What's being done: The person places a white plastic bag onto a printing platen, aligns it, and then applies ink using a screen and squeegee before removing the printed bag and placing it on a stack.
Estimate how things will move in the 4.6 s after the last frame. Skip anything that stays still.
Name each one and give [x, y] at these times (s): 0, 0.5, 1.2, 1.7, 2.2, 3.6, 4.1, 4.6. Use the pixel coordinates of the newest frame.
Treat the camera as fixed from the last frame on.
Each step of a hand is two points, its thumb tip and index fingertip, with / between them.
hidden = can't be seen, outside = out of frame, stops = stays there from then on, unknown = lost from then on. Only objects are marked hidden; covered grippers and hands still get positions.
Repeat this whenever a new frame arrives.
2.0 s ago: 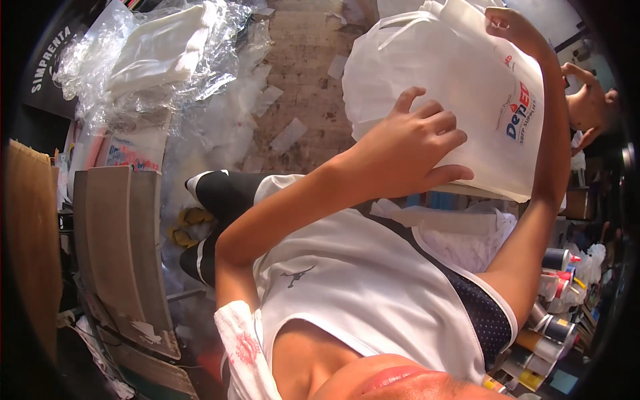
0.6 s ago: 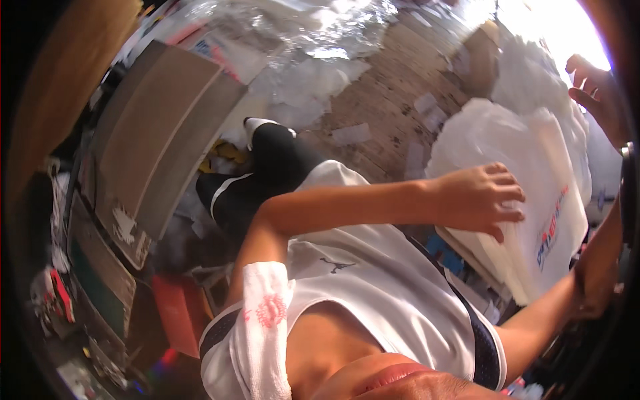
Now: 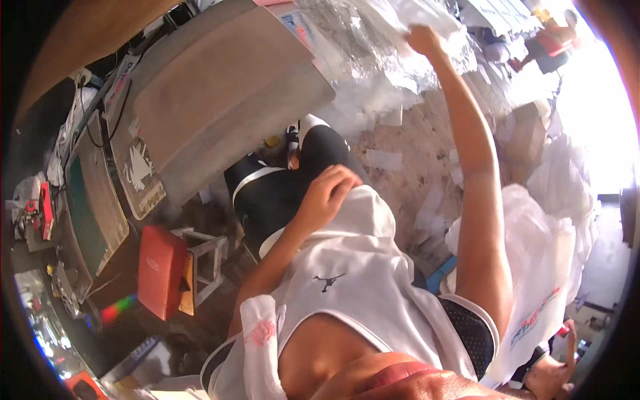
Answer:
plain white tote bag: [420, 16] [398, 28] [392, 7] [344, 114] [250, 128] [224, 108] stops
left hand: [350, 180]/[352, 184] [333, 188]/[341, 197] [311, 183]/[325, 190] [367, 215]/[307, 167] [148, 140]/[141, 142] [183, 82]/[170, 66] [149, 99]/[137, 103] [163, 75]/[151, 70]
right hand: [395, 32]/[399, 28] [401, 27]/[402, 26] outside [436, 58]/outside outside [225, 45]/[226, 31] [253, 32]/[263, 18] [203, 61]/[205, 42]

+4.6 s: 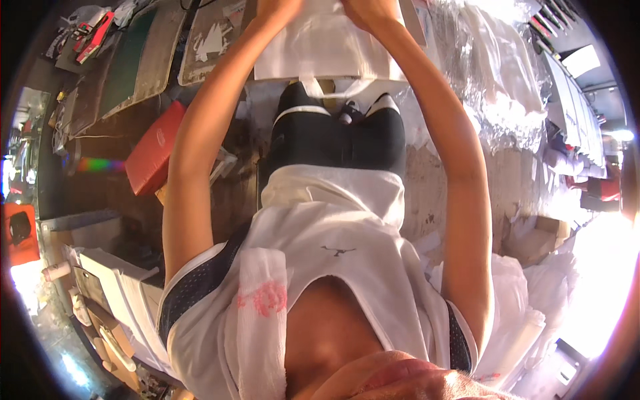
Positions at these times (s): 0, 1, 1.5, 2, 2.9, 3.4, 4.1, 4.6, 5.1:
plain white tote bag: [330, 35] [344, 31] [337, 20] [336, 25] [323, 36] stops
DepEd logo transfer sheet: [428, 32] [428, 32] [428, 32] [430, 37] outside [333, 4] [329, 9] stops
left hand: outside [365, 7]/outside [372, 18]/outside [374, 21]/outside [292, 1]/outside [317, 20]/outside [334, 31]/[340, 6] [358, 48]/[365, 20] unknown
right hand: outside [410, 49]/[429, 48] [431, 48]/[433, 44] [444, 39]/[437, 34] [342, 8]/outside [381, 21]/[379, 12] [388, 28]/[384, 17] [386, 28]/[366, 13] [386, 28]/[371, 16]

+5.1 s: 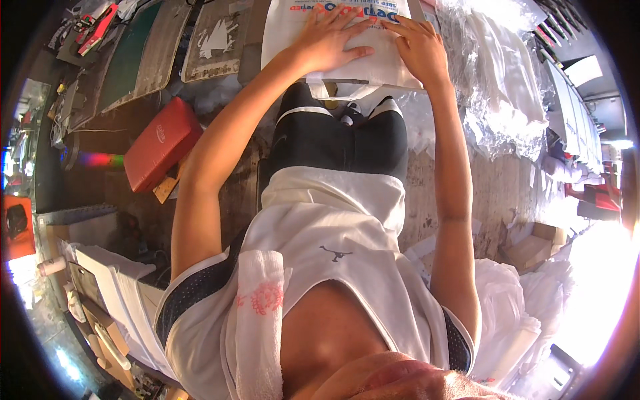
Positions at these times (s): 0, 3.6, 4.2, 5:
red heat press lid with handle: hidden [332, 7] [340, 44] [347, 42]
right hand: [398, 36]/[385, 23] outside [388, 42]/[382, 31] [377, 50]/[365, 34]

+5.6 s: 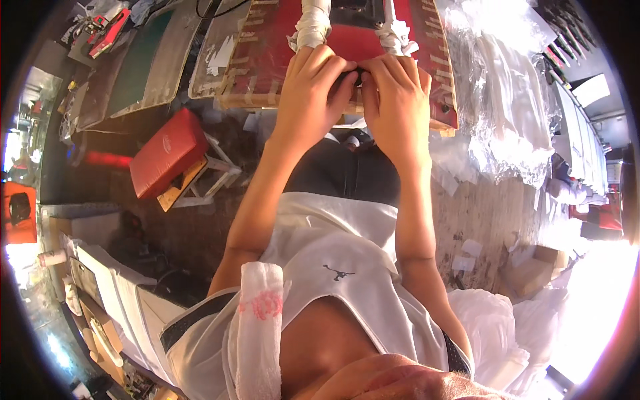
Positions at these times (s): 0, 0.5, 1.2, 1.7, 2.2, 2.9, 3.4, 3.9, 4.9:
red heat press lid with handle: [345, 48] [348, 45] [347, 53] [350, 67] [347, 75] [345, 77] [336, 75] [344, 37] [346, 39]
left hand: [351, 76]/[349, 68] [352, 58]/[347, 51] [340, 26]/[349, 10] [349, 27]/outside [367, 33]/[387, 19] [364, 32]/[385, 9] [360, 68]/[366, 30] [351, 94]/[348, 49] [339, 102]/[342, 57]
right hand: [367, 81]/[366, 70] [369, 70]/[368, 62] [354, 38]/[359, 30] [352, 43]/[353, 27] [351, 49]/[357, 41] [352, 48]/[351, 33] [350, 73]/[349, 60] [359, 88]/[368, 62] [361, 97]/[358, 66]

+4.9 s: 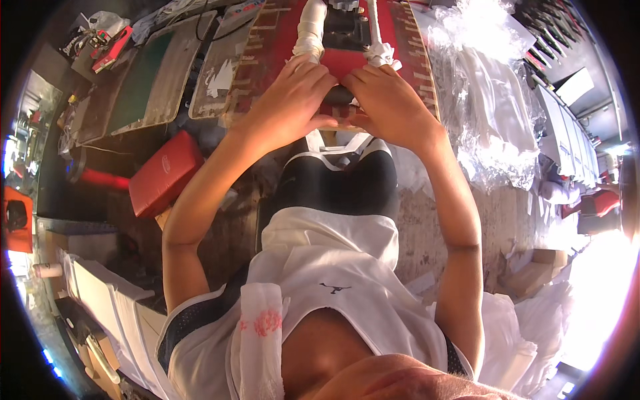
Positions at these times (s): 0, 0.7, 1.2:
red heat press lid with handle: [338, 62] [337, 79] [355, 93]
left hand: [333, 120]/[334, 78] [331, 97]/[338, 76] unknown
right hand: [353, 114]/[349, 86] [350, 118]/[356, 91] [414, 86]/[420, 72]

